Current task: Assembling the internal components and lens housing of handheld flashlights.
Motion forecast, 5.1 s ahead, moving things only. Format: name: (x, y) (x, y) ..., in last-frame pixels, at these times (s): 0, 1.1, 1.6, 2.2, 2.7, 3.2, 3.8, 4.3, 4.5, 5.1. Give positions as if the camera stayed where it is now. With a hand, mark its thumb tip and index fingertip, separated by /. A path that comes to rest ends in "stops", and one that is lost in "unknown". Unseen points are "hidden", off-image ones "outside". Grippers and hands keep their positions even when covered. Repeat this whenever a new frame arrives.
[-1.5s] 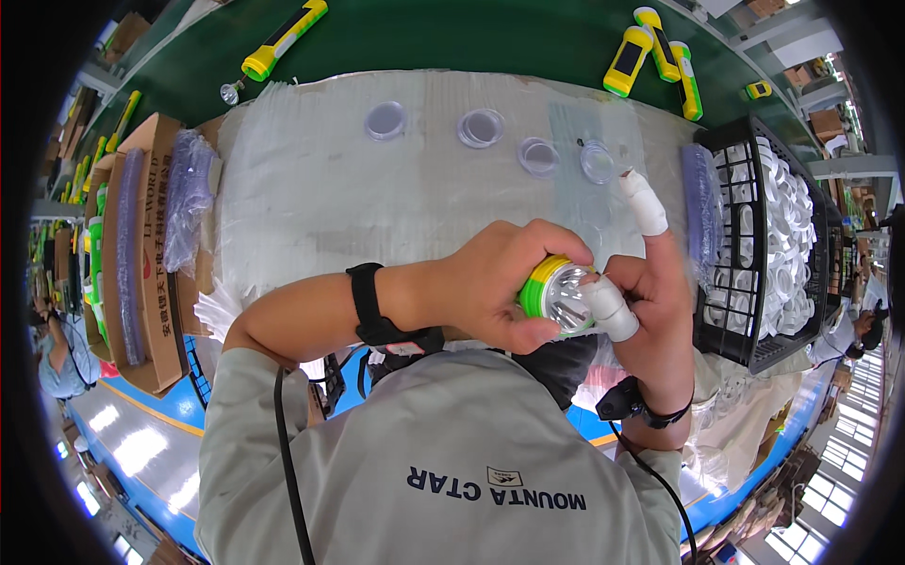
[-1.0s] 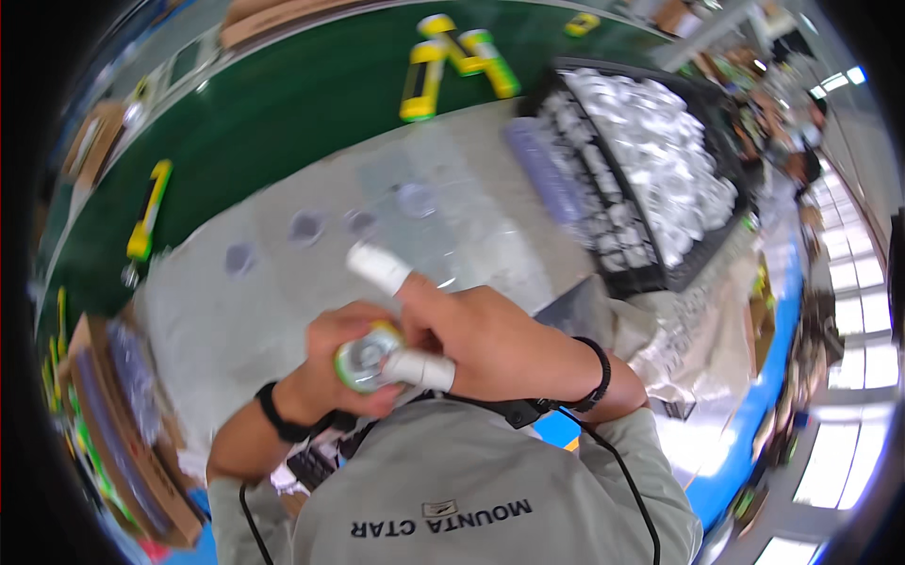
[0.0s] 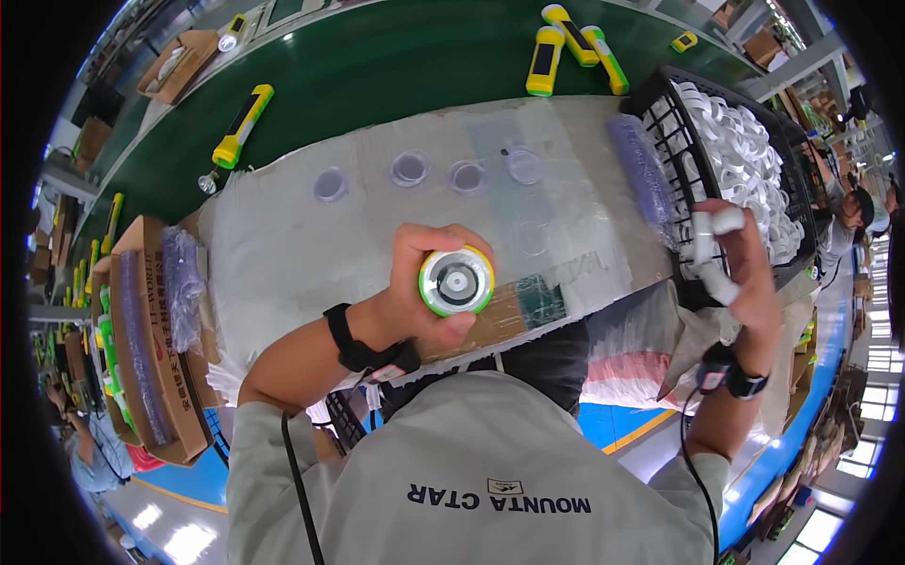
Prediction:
green and yellow flashlight: (457, 280) (498, 270) (508, 278) (527, 275) (550, 271) (547, 267) (533, 327) (481, 224) (432, 123) (563, 75)
green and yellow flashlight: (243, 126) (243, 126) (243, 126) (243, 126) (243, 126) (243, 126) (243, 126) (243, 126) (243, 126) (271, 108)
white plastic bezel ring: (704, 237) (526, 260) (528, 270) (562, 259) (577, 265) (590, 254) (607, 296) (551, 201) (479, 92) (572, 44)
left hand: (475, 328)/(456, 242) (505, 313)/(457, 198) (491, 314)/(502, 260) (486, 307)/(517, 274) (496, 303)/(528, 272) (516, 308)/(534, 238) (529, 364)/(543, 313) (485, 251)/(481, 191) (450, 141)/(428, 104) (262, 132)/(243, 142)
right hand: (705, 265)/(713, 202) (536, 299)/(470, 220) (522, 310)/(473, 238) (536, 303)/(497, 231) (521, 283)/(532, 240) (516, 296)/(539, 229) (609, 354)/(550, 262) (602, 248)/(614, 176) (597, 294)/(619, 238) (626, 310)/(656, 265)

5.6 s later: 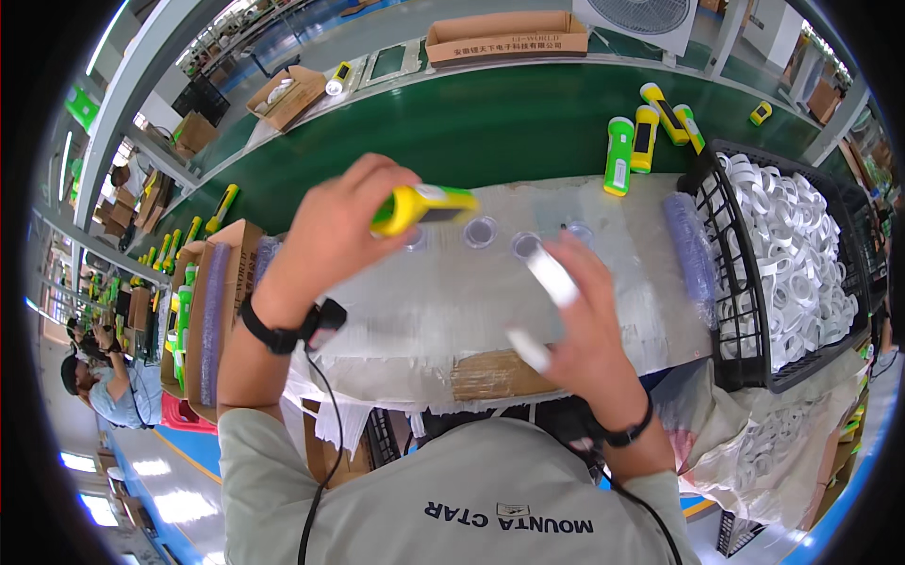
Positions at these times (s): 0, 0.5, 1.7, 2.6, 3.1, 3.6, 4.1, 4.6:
green and yellow flashlight: (421, 206) (488, 314) (534, 309) (548, 318) (557, 330) (538, 318) (542, 315) (543, 309)
left hand: (399, 228)/(406, 181) (459, 327)/(457, 304) (544, 331)/(569, 288) (560, 350)/(575, 293) (571, 372)/(582, 301) (547, 357)/(556, 295) (552, 347)/(556, 287) (557, 346)/(561, 279)
right hand: (532, 312)/(541, 256) (486, 339)/(494, 278) (581, 290)/(589, 263) (630, 280)/(644, 233) (568, 318)/(581, 221) (795, 312)/(798, 296) (805, 325)/(807, 309) (627, 287)/(629, 277)

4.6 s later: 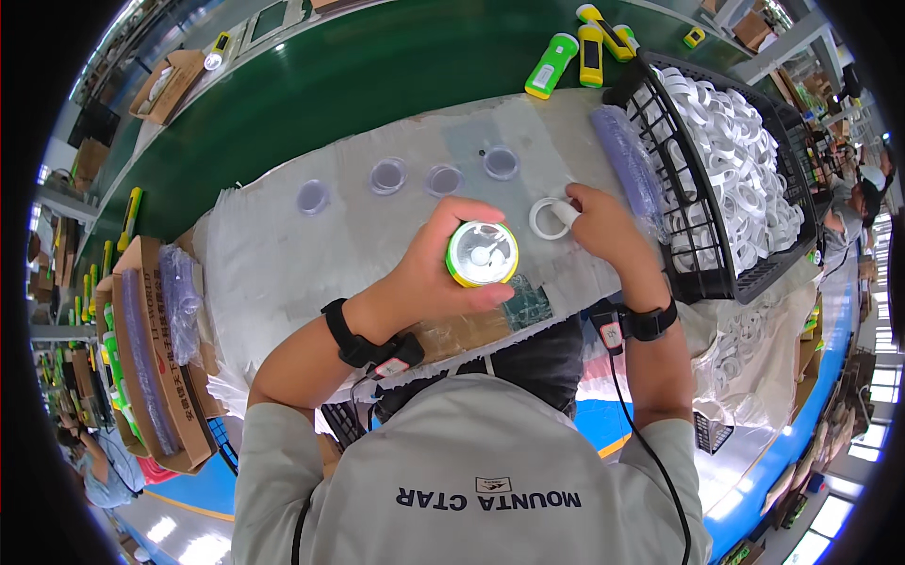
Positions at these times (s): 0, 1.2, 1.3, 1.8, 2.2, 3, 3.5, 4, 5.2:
green and yellow flashlight: (481, 254) (495, 263) (493, 264) (490, 275) (497, 270) (513, 278) (509, 270) (505, 260) (518, 319)
white plastic bezel ring: (550, 218) (510, 258) (509, 259) (517, 267) (535, 252) (551, 259) (543, 246) (551, 237) (561, 277)
left hand: (504, 294)/(495, 216) (521, 304)/(488, 182) (521, 305)/(490, 185) (491, 305)/(523, 265) (490, 304)/(526, 261) (507, 308)/(539, 268) (505, 297)/(528, 258) (522, 294)/(513, 208) (537, 360)/(556, 298)
right hand: (564, 211)/(564, 201) (534, 298)/(505, 158) (531, 298)/(499, 161) (524, 288)/(522, 227) (548, 269)/(541, 222) (562, 298)/(553, 222) (535, 283)/(550, 225) (518, 283)/(525, 195) (576, 302)/(548, 215)

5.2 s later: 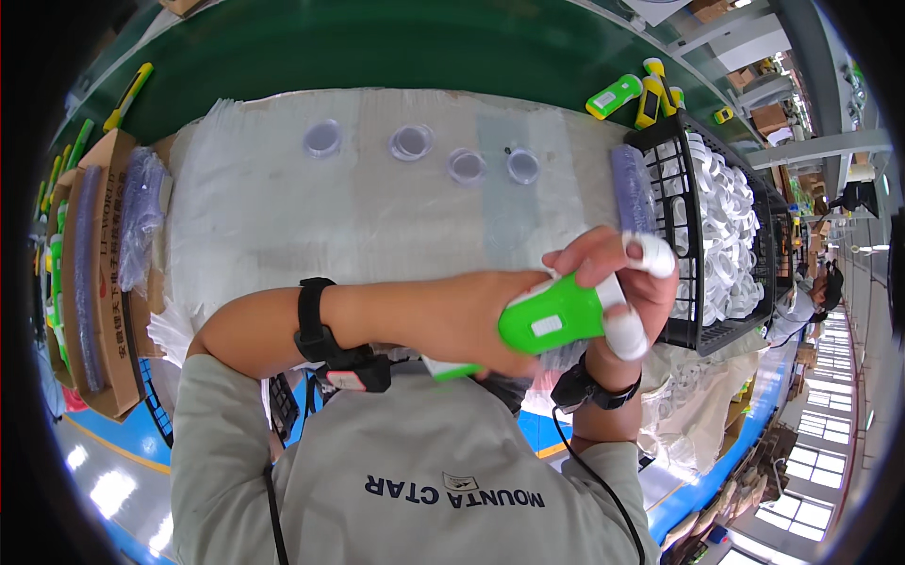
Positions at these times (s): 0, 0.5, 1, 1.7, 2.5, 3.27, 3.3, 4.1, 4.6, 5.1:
green and yellow flashlight: (530, 325) (524, 324) (523, 281) (568, 351) (576, 389) (550, 377) (551, 381) (530, 311) (541, 318) (523, 326)
white plastic bezel ring: (611, 299) (612, 290) (588, 275) (621, 303) (645, 348) (647, 351) (649, 355) (619, 324) (620, 349) (534, 344)
left hand: (546, 368)/(567, 313) (528, 368)/(551, 319) (505, 297)/(533, 250) (588, 398)/(577, 364) (581, 453)/(587, 375) (535, 417)/(549, 354) (533, 414)/(546, 352) (484, 329)/(550, 269) (517, 306)/(572, 284) (521, 356)/(551, 303)
right hand: (621, 325)/(610, 241) (634, 283)/(650, 200) (633, 316)/(658, 205) (643, 336)/(599, 247) (651, 412)/(650, 344) (648, 371)/(641, 312) (651, 372)/(643, 306) (676, 356)/(659, 239) (693, 359)/(658, 249) (606, 435)/(686, 290)

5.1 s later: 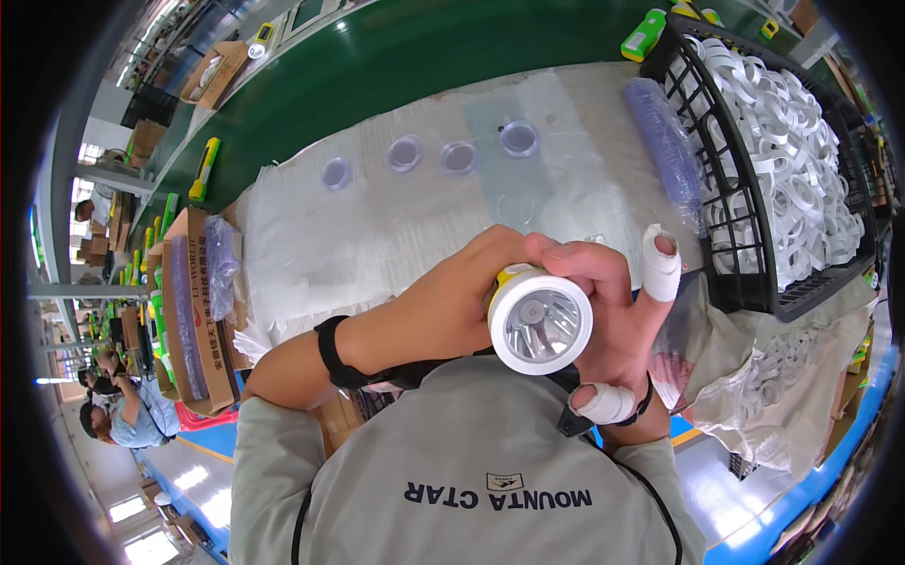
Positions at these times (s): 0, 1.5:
green and yellow flashlight: (526, 304) (266, 306)
white plastic bezel ring: (542, 323) (223, 209)
left hand: (531, 337)/(554, 275) (223, 336)/(313, 220)
right hand: (575, 433)/(669, 217) (563, 260)/(555, 234)

